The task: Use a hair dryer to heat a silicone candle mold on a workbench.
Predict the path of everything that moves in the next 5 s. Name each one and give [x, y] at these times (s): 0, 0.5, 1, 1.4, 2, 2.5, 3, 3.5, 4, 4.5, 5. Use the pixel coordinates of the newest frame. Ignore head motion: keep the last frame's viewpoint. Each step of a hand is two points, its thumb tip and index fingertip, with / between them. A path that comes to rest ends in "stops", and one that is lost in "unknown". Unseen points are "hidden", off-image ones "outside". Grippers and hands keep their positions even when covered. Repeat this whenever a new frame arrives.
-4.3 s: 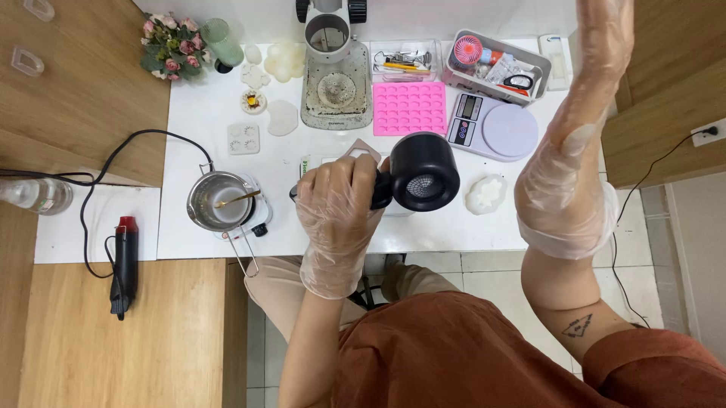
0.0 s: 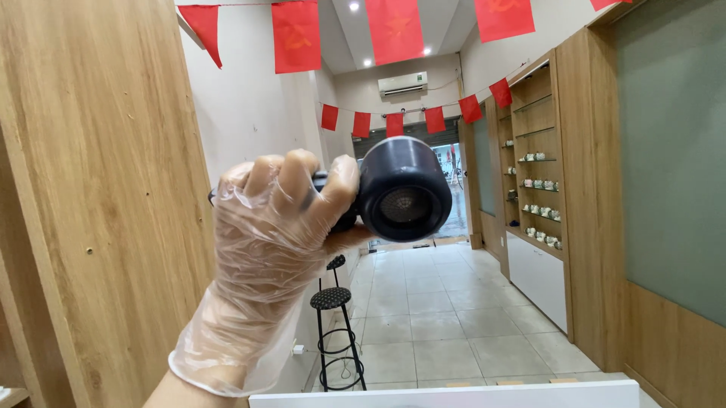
black handheld fan-style dryer: [372, 195] outside outside outside outside outside outside outside outside outside outside
left hand: [387, 236]/[347, 172] outside outside outside outside outside outside outside outside outside outside

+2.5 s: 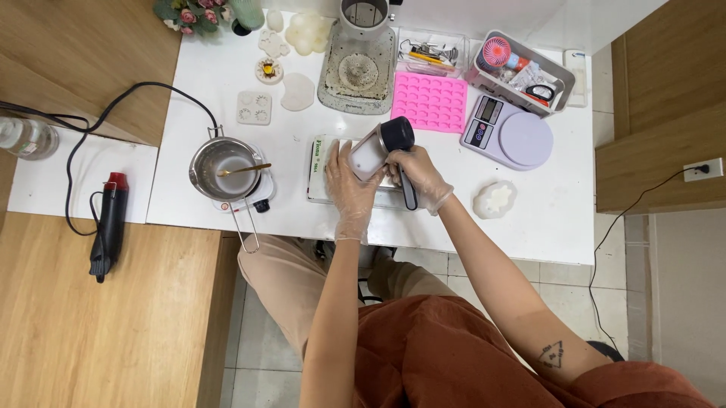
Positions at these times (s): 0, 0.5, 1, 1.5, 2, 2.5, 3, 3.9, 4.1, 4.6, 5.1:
left hand: [384, 173]/[347, 142] [384, 173]/[351, 143] [381, 172]/[370, 141] [384, 175]/[379, 146] [386, 177]/[384, 142] [385, 178]/[383, 147] [385, 176]/[366, 139] [388, 187]/[339, 165] [385, 190]/[342, 169] [372, 188]/[345, 162] [375, 182]/[331, 160]

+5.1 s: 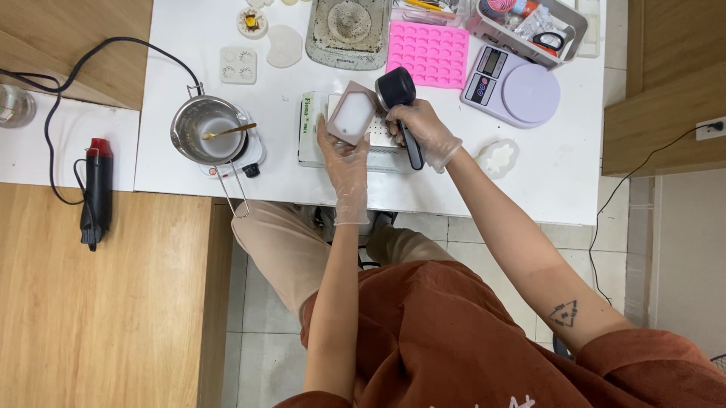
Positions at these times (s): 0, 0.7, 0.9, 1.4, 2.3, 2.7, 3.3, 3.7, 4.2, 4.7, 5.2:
black handheld fan-style dryer: [398, 100] [386, 104] [385, 106] [381, 110] [391, 101] [386, 105] [387, 107] [374, 121] [380, 114] [382, 109] [387, 104]
left hand: [366, 138]/[319, 116] [365, 142]/[336, 109] [366, 142]/[336, 111] [367, 143]/[335, 110] [367, 140]/[334, 111] [368, 139]/[335, 110] [373, 143]/[336, 109] [365, 139]/[332, 102] stops
right hand: [390, 113]/[391, 121] [380, 121]/[382, 126] [380, 123]/[380, 128] [378, 129]/[379, 127] [380, 118]/[380, 121] [381, 119]/[379, 124] [384, 130]/[385, 123] [378, 135]/[379, 122] [373, 127]/[374, 130] [375, 123]/[374, 128] [376, 121]/[377, 126]

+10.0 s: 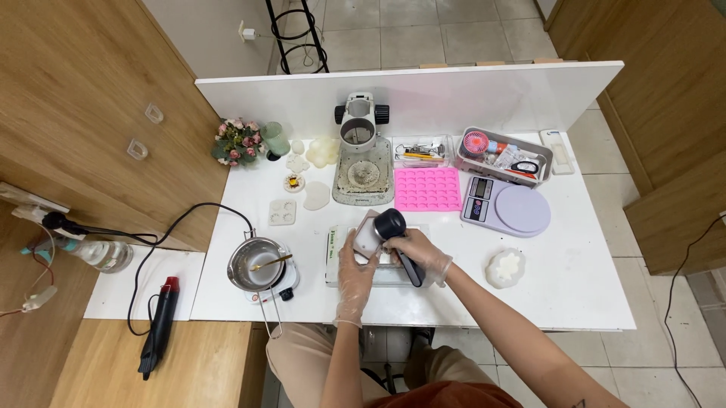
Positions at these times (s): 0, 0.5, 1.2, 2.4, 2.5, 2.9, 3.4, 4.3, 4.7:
rectangular pinkish silicone mold with white wax: [369, 236] [366, 235] [366, 236] [374, 255] [375, 253] [355, 265] [342, 268] [348, 266] [374, 259]
left hand: [379, 255]/[352, 229] [377, 256]/[351, 230] [369, 253]/[346, 232] [369, 263]/[365, 272] [370, 262]/[364, 268] [349, 277]/[343, 269] [335, 280]/[332, 274] [341, 279]/[338, 269] [364, 273]/[359, 260]
right hand: [388, 240]/[386, 248] [387, 241]/[387, 248] [384, 246]/[385, 250] [395, 251]/[397, 225] [399, 249]/[401, 223] [399, 251]/[402, 219] [388, 247]/[387, 218] [381, 257]/[387, 217] [388, 241]/[398, 221]

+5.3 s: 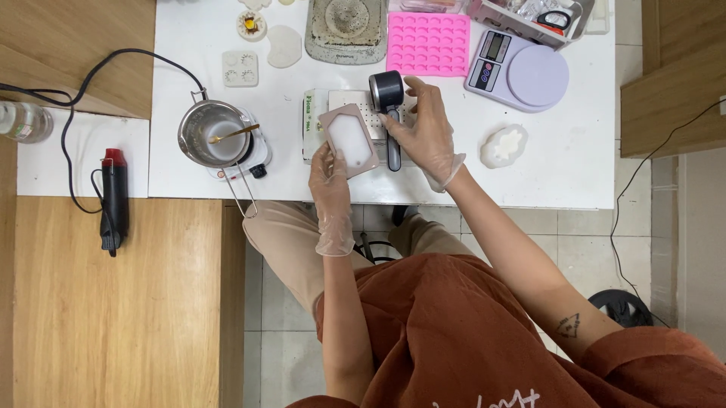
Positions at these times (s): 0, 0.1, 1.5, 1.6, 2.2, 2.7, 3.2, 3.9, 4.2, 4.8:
black handheld fan-style dryer: [389, 109] [391, 109] [402, 113] [403, 113] [403, 113] [400, 114] [410, 116] [406, 117] [393, 133] [383, 128]
rectangular pinkish silicone mold with white wax: [348, 141] [349, 140] [338, 143] [338, 143] [338, 144] [328, 141] [318, 144] [311, 141] [333, 68] [342, 74]
left hand: [339, 154]/[335, 142] [339, 154]/[334, 142] [328, 156]/[323, 144] [329, 156]/[323, 144] [328, 156]/[322, 145] [321, 157]/[312, 145] [310, 160]/[302, 148] [302, 154]/[294, 142] [320, 83]/[318, 70] [328, 87]/[331, 76]
right hand: [382, 120]/[409, 80] [384, 119]/[410, 80] [420, 103]/[439, 81] [421, 103]/[439, 82] [420, 105]/[439, 87] [381, 146]/[372, 161] [378, 137]/[377, 144] [419, 136]/[423, 123] [412, 141]/[410, 143] [399, 132]/[397, 136]

